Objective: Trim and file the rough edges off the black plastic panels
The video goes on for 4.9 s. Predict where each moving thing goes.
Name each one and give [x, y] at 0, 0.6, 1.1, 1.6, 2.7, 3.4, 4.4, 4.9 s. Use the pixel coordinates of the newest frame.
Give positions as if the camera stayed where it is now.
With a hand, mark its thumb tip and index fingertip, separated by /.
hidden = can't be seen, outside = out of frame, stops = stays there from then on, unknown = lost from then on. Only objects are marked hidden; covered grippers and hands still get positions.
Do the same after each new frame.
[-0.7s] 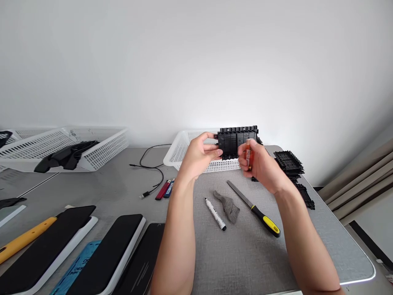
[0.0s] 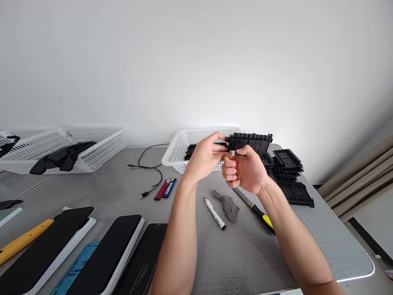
black plastic panel: [249, 145] [246, 143] [237, 142] [240, 141] [241, 134] [239, 153] [240, 145] [240, 144]
orange lighter: [234, 161] [238, 158] [253, 151] [251, 152] [272, 140] [267, 140] [246, 157] [246, 154]
left hand: [229, 154]/[229, 145] [228, 153]/[226, 143] [223, 151]/[216, 141] [226, 151]/[220, 141] [232, 149]/[224, 137] [230, 153]/[233, 146] stops
right hand: [236, 152]/[237, 163] [241, 151]/[242, 159] [256, 144]/[257, 152] [253, 145]/[254, 153] [254, 136]/[268, 140] [252, 139]/[261, 141] [243, 147]/[244, 157] [245, 146]/[246, 155]

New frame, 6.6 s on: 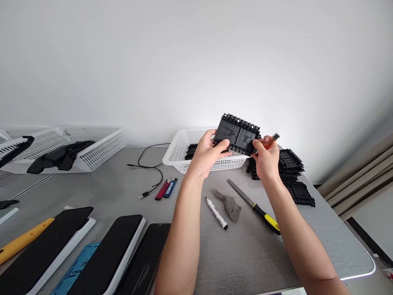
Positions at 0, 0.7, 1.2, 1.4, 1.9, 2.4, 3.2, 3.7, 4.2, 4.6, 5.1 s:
black plastic panel: [237, 134] [238, 137] [247, 138] [249, 140] [250, 140] [243, 140] [246, 139] [237, 135] [243, 141] [240, 148] [236, 143]
orange lighter: [271, 141] [275, 135] [238, 160] [239, 160] [242, 156] [256, 148] [246, 153] [269, 138] [269, 139] [262, 140] [247, 156]
left hand: [231, 141]/[225, 134] [226, 145]/[223, 139] [231, 148]/[231, 142] [231, 148]/[233, 144] [232, 149]/[234, 145] [229, 146]/[227, 143] [233, 148]/[232, 144] [228, 144]/[223, 139] [236, 145]/[231, 139] [234, 149]/[233, 143] [229, 148]/[229, 138]
right hand: [254, 140]/[265, 142] [269, 131]/[269, 142] [236, 149]/[238, 162] [237, 149]/[240, 161] [241, 149]/[243, 157] [257, 142]/[258, 150] [245, 146]/[247, 155] [255, 138]/[264, 143] [252, 142]/[263, 143] [252, 145]/[258, 143] [244, 142]/[244, 155]

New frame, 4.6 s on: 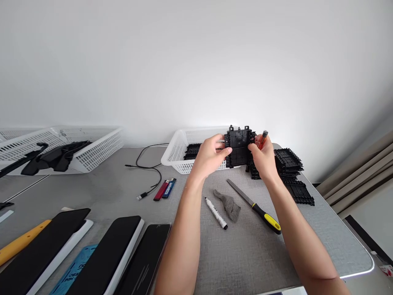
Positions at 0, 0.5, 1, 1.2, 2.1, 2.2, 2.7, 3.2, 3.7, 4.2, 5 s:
black plastic panel: [239, 147] [235, 143] [241, 143] [242, 142] [241, 143] [242, 143] [228, 138] [228, 141] [241, 134] [240, 130] [252, 135]
orange lighter: [262, 140] [247, 156] [243, 156] [242, 156] [248, 153] [246, 153] [262, 149] [261, 145] [274, 139] [246, 158] [241, 157]
left hand: [234, 149]/[232, 143] [229, 148]/[229, 138] [233, 152]/[236, 142] [233, 152]/[237, 142] [234, 151]/[235, 141] [234, 151]/[235, 141] [222, 140]/[215, 130] [219, 128]/[218, 127] [233, 140]/[228, 131] [230, 142]/[225, 128] [234, 148]/[235, 132]
right hand: [251, 144]/[258, 142] [244, 142]/[244, 155] [245, 146]/[244, 155] [245, 147]/[245, 156] [250, 143]/[250, 151] [248, 144]/[248, 152] [256, 133]/[260, 144] [245, 144]/[256, 144] [257, 138]/[267, 141] [242, 143]/[242, 157] [241, 150]/[243, 159]

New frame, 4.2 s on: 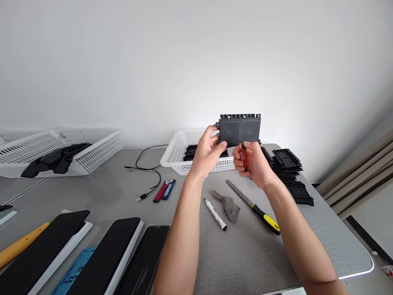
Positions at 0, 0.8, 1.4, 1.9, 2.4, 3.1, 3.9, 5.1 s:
black plastic panel: [239, 130] [251, 135] [237, 131] [240, 132] [217, 125] [221, 126] [233, 139] [237, 136]
orange lighter: [244, 157] [241, 157] [254, 151] [253, 152] [240, 157] [221, 191] [226, 193] [226, 193]
flat metal file with yellow and black handle: [253, 207] [253, 207] [253, 207] [253, 207] [253, 207] [263, 209] [269, 209] [263, 135]
left hand: [229, 142]/[225, 129] [234, 149]/[235, 133] [225, 145]/[221, 129] [227, 146]/[224, 129] [212, 136]/[203, 129] [217, 134]/[205, 129] [218, 146]/[217, 144] [221, 128]/[225, 133]
right hand: [241, 143]/[241, 157] [241, 151]/[243, 160] [255, 140]/[256, 154] [252, 145]/[254, 153] [233, 154]/[236, 161] [221, 194]/[226, 188] [270, 211]/[265, 210] [251, 138]/[256, 137]

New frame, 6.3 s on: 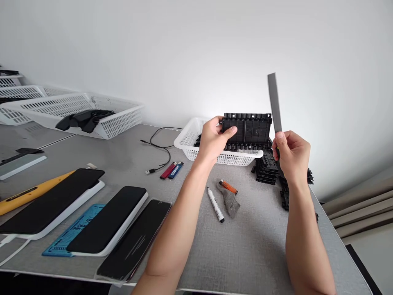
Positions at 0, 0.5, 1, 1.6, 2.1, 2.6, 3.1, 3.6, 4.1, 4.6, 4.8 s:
black plastic panel: [246, 132] [254, 137] [252, 136] [253, 138] [252, 136] [246, 134] [247, 135] [243, 133] [240, 132] [244, 133] [240, 132]
flat metal file with yellow and black handle: [279, 134] [260, 144] [258, 144] [260, 145] [258, 145] [267, 141] [262, 144] [268, 141] [275, 141] [271, 140] [276, 140]
left hand: [239, 129]/[231, 122] [250, 132]/[246, 127] [248, 132]/[243, 126] [251, 133]/[244, 128] [249, 132]/[244, 126] [242, 130]/[236, 125] [241, 130]/[235, 124] [238, 129]/[232, 123] stops
right hand: [276, 131]/[275, 147] [258, 142]/[265, 156] [257, 141]/[263, 155] [257, 142]/[262, 154] [256, 142]/[261, 156] [263, 139]/[268, 154] [262, 141]/[268, 157] [266, 138]/[270, 154] [272, 137]/[272, 152] [269, 137]/[270, 151] [272, 135]/[274, 150]

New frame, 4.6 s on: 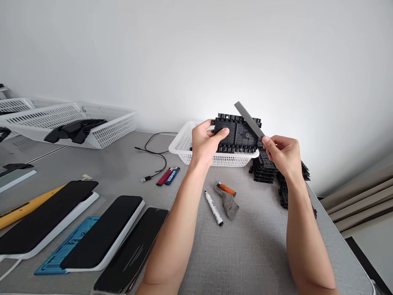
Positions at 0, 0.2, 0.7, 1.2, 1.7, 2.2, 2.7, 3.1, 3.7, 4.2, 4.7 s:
black plastic panel: [238, 134] [234, 134] [236, 134] [247, 144] [246, 146] [246, 149] [239, 142] stops
flat metal file with yellow and black handle: [265, 139] [270, 139] [271, 137] [276, 142] [275, 140] [273, 141] [255, 140] [250, 145] [254, 141] [263, 138] [255, 141]
left hand: [231, 130]/[225, 124] [229, 129]/[223, 124] [230, 130]/[223, 125] [241, 141]/[237, 129] [243, 131]/[241, 130] [246, 143]/[244, 137] [235, 137]/[231, 131] [240, 137]/[235, 129] [237, 136]/[231, 130] stops
right hand: [263, 137]/[265, 150] [266, 135]/[269, 149] [268, 133]/[270, 149] [262, 134]/[267, 139] [264, 133]/[263, 139] [257, 140]/[261, 142] [258, 134]/[258, 150] [248, 139]/[251, 156] [255, 137]/[264, 156] [262, 133]/[268, 153] [252, 137]/[255, 154]

